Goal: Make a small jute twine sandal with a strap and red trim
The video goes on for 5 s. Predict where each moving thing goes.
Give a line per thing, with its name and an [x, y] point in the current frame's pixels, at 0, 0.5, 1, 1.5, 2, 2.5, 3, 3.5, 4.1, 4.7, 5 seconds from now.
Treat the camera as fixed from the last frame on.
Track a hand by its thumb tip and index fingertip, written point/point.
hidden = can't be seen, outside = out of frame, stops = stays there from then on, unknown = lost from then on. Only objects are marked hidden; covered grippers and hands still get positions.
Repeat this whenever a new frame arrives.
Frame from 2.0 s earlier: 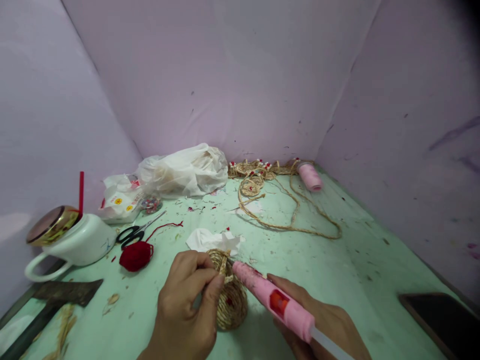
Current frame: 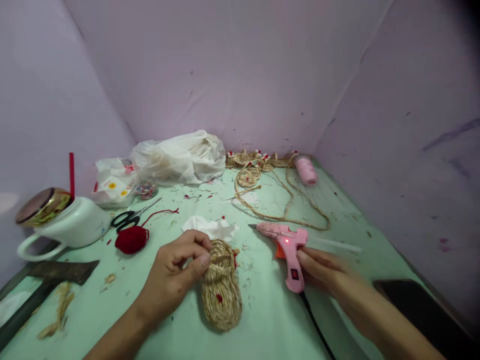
small jute twine sandal: [221, 285] [235, 288] [230, 281] [237, 305] [242, 307] [238, 298] [227, 269] [230, 266] [222, 283] [224, 278] [227, 278]
left hand: [207, 256]/[207, 275] [240, 302]/[252, 260] [215, 282]/[220, 278] [210, 302]/[217, 304] [217, 307]/[221, 308] [217, 298]/[216, 300] [216, 271]/[218, 254] [223, 281]/[226, 281] [213, 278]/[215, 286] [212, 280]/[223, 287] [215, 280]/[224, 283]
right hand: [296, 255]/[293, 268] [246, 273]/[237, 273] [250, 278]/[243, 274] [254, 295]/[238, 291] [252, 300]/[242, 299] [251, 295]/[238, 288] [249, 272]/[240, 266] [244, 282]/[238, 278] [245, 282]/[242, 271] [240, 281]/[227, 270] [242, 279]/[231, 270]

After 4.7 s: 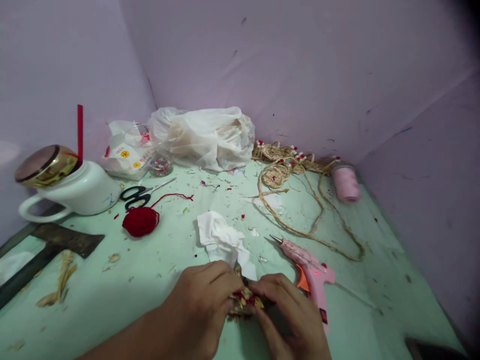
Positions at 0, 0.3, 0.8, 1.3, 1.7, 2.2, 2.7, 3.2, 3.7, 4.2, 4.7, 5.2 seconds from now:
small jute twine sandal: [243, 299] [244, 297] [247, 298] [248, 300] [247, 298] [246, 299] [250, 297] [248, 300] [243, 302] [242, 305] [242, 304] [244, 309]
left hand: [229, 298]/[241, 309] [233, 298]/[242, 304] [228, 312]/[234, 309] unknown
right hand: [260, 305]/[250, 292] [260, 300]/[251, 289] [262, 302]/[259, 303] [262, 305]/[258, 303] [263, 311]/[258, 304] [261, 310]/[257, 304] [266, 308]/[262, 302] [262, 314]/[256, 298] [262, 317]/[253, 311] [262, 327]/[251, 319] [262, 328]/[251, 318] [272, 329]/[268, 331]

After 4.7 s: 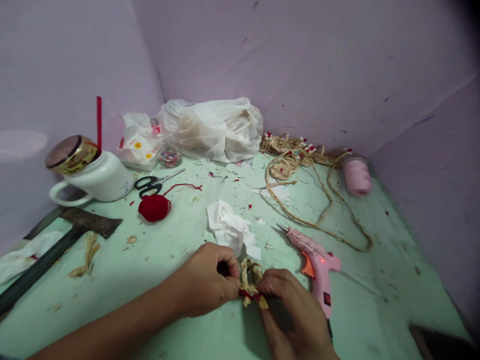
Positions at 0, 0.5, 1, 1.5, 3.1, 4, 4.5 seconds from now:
small jute twine sandal: [249, 282] [251, 286] [250, 263] [252, 260] hidden [251, 275] [251, 271]
crumpled white tissue: [232, 228] [232, 228] [232, 228] [232, 228] [211, 175] [230, 212] [230, 212]
left hand: [234, 286]/[236, 286] [235, 289]/[243, 278] [240, 278]/[246, 264] [240, 273]/[246, 261] unknown
right hand: [268, 304]/[258, 294] [277, 305]/[274, 303] [282, 287]/[289, 285] [275, 284]/[270, 275] [213, 175]/[224, 165] [260, 298]/[264, 285] [261, 292]/[266, 282]

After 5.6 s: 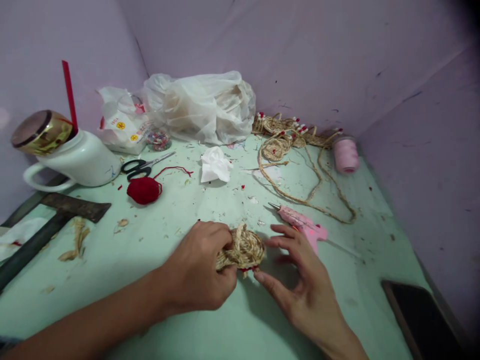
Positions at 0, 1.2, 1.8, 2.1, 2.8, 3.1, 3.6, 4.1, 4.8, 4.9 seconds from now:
small jute twine sandal: [241, 251] [248, 273] [252, 274] [253, 273] [248, 276] [249, 275] [246, 275] [245, 278] [247, 287] [247, 286]
left hand: [228, 264]/[234, 256] [236, 270]/[251, 269] [240, 275]/[249, 278] [241, 276]/[245, 280] [233, 278]/[244, 281] [234, 277]/[238, 288] [232, 275]/[236, 285] [230, 276]/[238, 283] [226, 282]/[239, 287] [227, 282]/[240, 287]
right hand: [258, 272]/[264, 248] [267, 276]/[260, 275] [262, 281]/[255, 272] [264, 278]/[254, 269] [263, 281]/[255, 276] [263, 281]/[256, 278] [262, 281]/[255, 277] [261, 283]/[255, 277] [263, 289]/[255, 286] [264, 289]/[254, 286]

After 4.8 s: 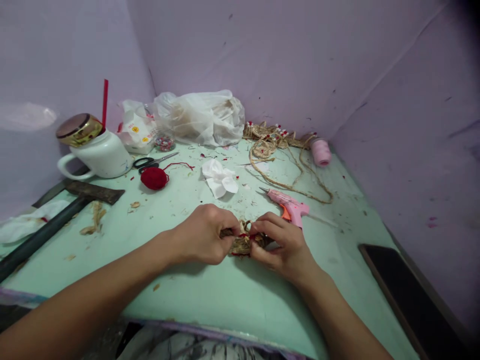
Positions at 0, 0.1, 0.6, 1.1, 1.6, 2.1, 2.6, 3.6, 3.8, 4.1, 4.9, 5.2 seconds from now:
small jute twine sandal: [243, 241] [243, 240] [243, 241] [238, 234] [241, 218] [261, 213] [258, 208] [343, 206] [331, 206] [324, 204] [313, 203] [294, 218]
black-handled scissors: [154, 162] [154, 162] [154, 162] [154, 162] [154, 162] [154, 162] [154, 162] [154, 162] [153, 163] [153, 159] [155, 110] [231, 203]
left hand: [226, 238]/[237, 242] [226, 238]/[237, 242] [227, 238]/[238, 242] [231, 227]/[234, 226] [241, 211]/[230, 205] [234, 209]/[228, 202] [240, 206]/[231, 201] [163, 116]/[161, 118] [160, 144]/[157, 140] [161, 158]/[159, 155] [177, 117]/[169, 107] [256, 213]/[243, 196]
right hand: [256, 243]/[249, 237] [257, 243]/[249, 238] [257, 243]/[249, 239] [266, 221]/[271, 194] [279, 209]/[271, 229] [267, 222]/[265, 216] [307, 208]/[275, 194] [339, 201]/[346, 199] [328, 201]/[324, 202] [327, 196]/[322, 201] [316, 195]/[308, 199] [299, 204]/[291, 200]

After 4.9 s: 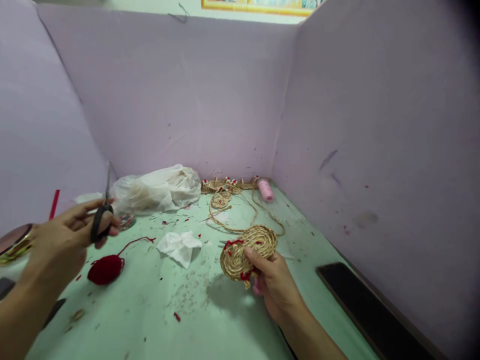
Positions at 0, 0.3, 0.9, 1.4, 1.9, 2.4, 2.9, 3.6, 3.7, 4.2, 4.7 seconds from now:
small jute twine sandal: [248, 253] [237, 274] [232, 283] [243, 274] [243, 273] [249, 272] [234, 291] [227, 296] [228, 297] [230, 296] [233, 289]
black-handled scissors: [104, 210] [187, 274] [187, 283] [205, 301] [199, 296] [212, 307] [206, 302] [204, 304] [204, 304] stops
left hand: [119, 216]/[117, 206] [201, 282]/[195, 263] [195, 295]/[195, 273] [190, 328]/[203, 286] [183, 322]/[199, 285] [193, 341]/[210, 294] [193, 334]/[205, 287] [190, 339]/[206, 293] [190, 343]/[207, 293] [188, 340]/[207, 285] [191, 330]/[205, 274]
right hand: [245, 247]/[247, 248] [235, 259]/[234, 255] [224, 269]/[221, 267] [236, 264]/[233, 262] [234, 261]/[233, 255] [244, 263]/[235, 265] [219, 282]/[216, 277] [214, 289]/[211, 293] [213, 292]/[210, 296] [215, 296]/[214, 290] [222, 280]/[222, 278]

